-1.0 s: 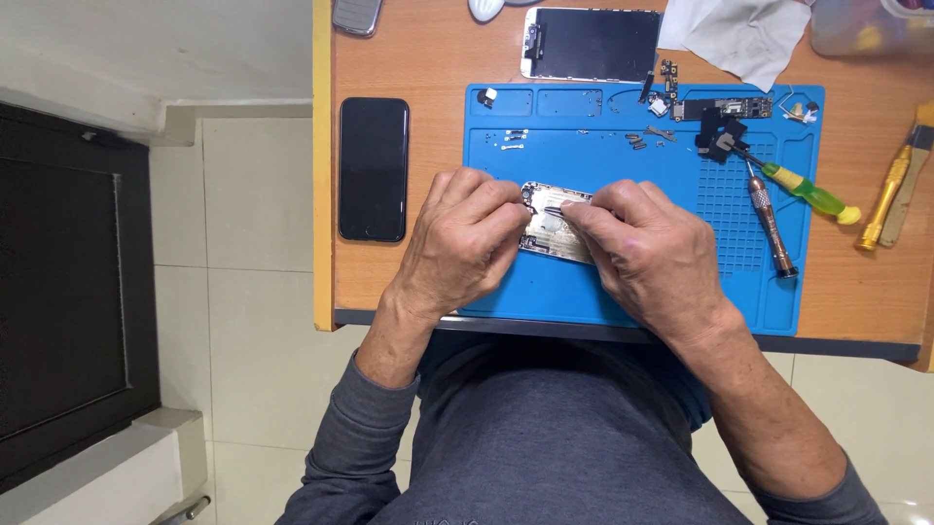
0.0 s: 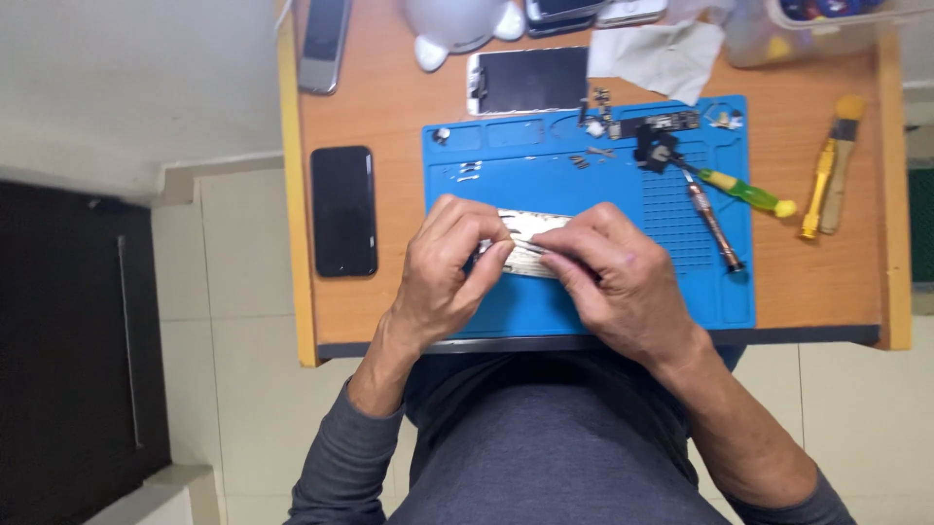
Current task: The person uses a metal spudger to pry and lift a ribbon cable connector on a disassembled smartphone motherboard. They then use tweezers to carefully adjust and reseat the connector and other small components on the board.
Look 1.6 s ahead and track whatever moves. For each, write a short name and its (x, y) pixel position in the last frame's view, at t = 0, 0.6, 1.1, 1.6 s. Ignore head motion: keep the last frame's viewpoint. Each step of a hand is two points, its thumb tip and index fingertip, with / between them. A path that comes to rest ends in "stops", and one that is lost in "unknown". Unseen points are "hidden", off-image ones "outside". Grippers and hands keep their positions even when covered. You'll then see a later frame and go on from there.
thin metal tweezers: (534, 248) (605, 283) (613, 290) (623, 293)
left hand: (505, 239)/(500, 245) (704, 131)/(675, 131) (717, 130)/(710, 108) (534, 179)/(544, 166)
right hand: (545, 258)/(535, 241) (617, 287)/(613, 268) (627, 289)/(631, 270) (630, 299)/(626, 276)

